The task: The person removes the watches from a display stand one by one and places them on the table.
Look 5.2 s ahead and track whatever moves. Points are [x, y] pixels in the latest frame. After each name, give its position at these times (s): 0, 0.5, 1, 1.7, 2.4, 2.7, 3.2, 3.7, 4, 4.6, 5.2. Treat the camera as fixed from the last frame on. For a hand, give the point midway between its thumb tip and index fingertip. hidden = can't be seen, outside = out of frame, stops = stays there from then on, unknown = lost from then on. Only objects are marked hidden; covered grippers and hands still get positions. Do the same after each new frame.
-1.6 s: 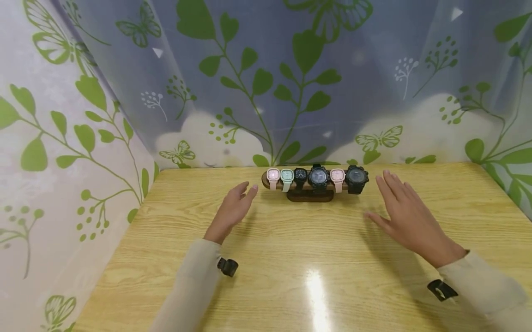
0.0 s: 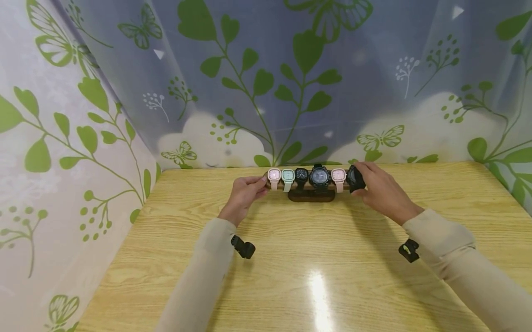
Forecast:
black round sports watch: [356, 178] [366, 180] [382, 183] [384, 201] [351, 215] [335, 219] [313, 220] [298, 220] [291, 220] [287, 220] [286, 220]
right hand: [349, 177] [359, 179] [373, 183] [374, 198] [346, 210] [332, 213] [312, 215] [298, 215] [292, 215] [287, 215] [292, 216]

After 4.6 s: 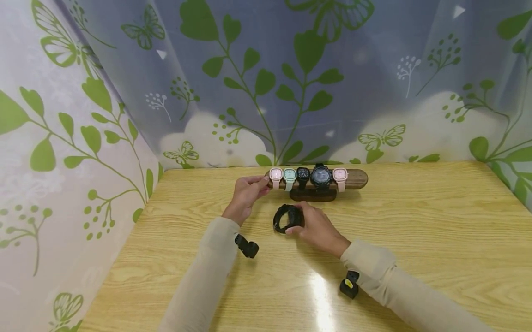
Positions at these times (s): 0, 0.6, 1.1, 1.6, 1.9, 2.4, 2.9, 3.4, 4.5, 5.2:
pink square watch: [340, 177] [340, 177] [340, 177] [340, 177] [340, 177] [340, 177] [340, 177] [339, 178] [347, 178] [363, 178]
right hand: [289, 214] [293, 215] [317, 215] [349, 207] [359, 198] [355, 182] [341, 178] [335, 177] [341, 178] [355, 177]

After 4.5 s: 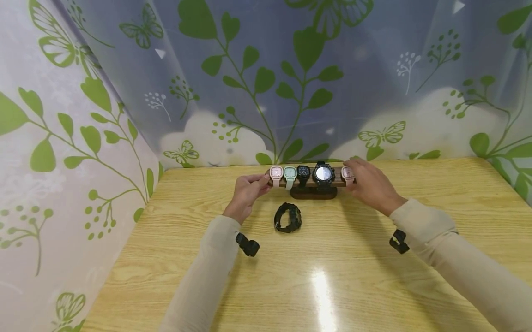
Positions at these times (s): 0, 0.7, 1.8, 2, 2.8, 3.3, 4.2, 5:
pink square watch: [347, 175] [363, 175] [374, 192] [371, 197] [345, 210] [335, 214] [320, 218] [318, 218]
right hand: [342, 176] [355, 175] [364, 191] [361, 195] [339, 208] [331, 209] [322, 213] [320, 216]

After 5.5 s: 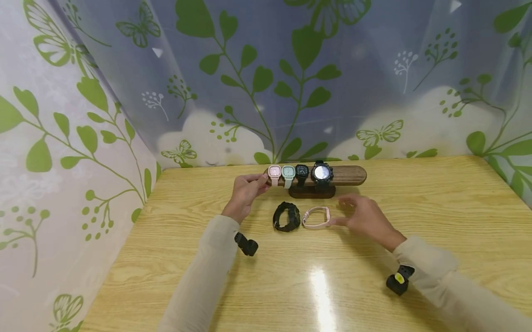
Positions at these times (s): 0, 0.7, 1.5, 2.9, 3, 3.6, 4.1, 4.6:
black round watch with glossy face: [322, 173] [322, 173] [322, 173] [325, 173] [328, 173] [346, 173] [361, 173] [376, 178]
right hand: [331, 208] [356, 192] [337, 174] [321, 174] [324, 174] [341, 174] [354, 174] [368, 178]

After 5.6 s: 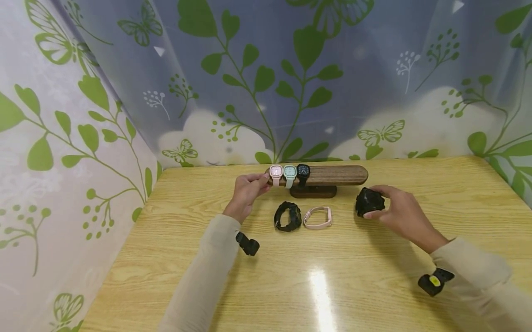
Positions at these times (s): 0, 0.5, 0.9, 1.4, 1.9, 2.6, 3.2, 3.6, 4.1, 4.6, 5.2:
black round watch with glossy face: [369, 203] [359, 212] [356, 213] [353, 214] [348, 214] stops
right hand: [362, 200] [355, 207] [353, 208] [353, 209] [349, 212] [354, 204] [361, 182] [359, 172] stops

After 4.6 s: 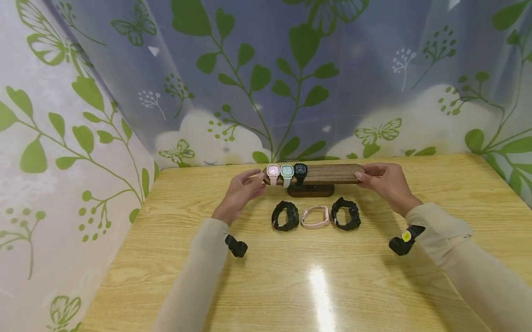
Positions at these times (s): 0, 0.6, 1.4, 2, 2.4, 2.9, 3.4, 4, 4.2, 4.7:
pink square watch with bright pink face: [273, 173] [273, 173] [273, 173] [272, 173] [272, 173] [267, 173] [256, 174] [256, 183] [260, 190] [283, 205]
left hand: [263, 173] [272, 171] [277, 173] [277, 173] [277, 174] [271, 174] [261, 176] [260, 184] [264, 189] [285, 204]

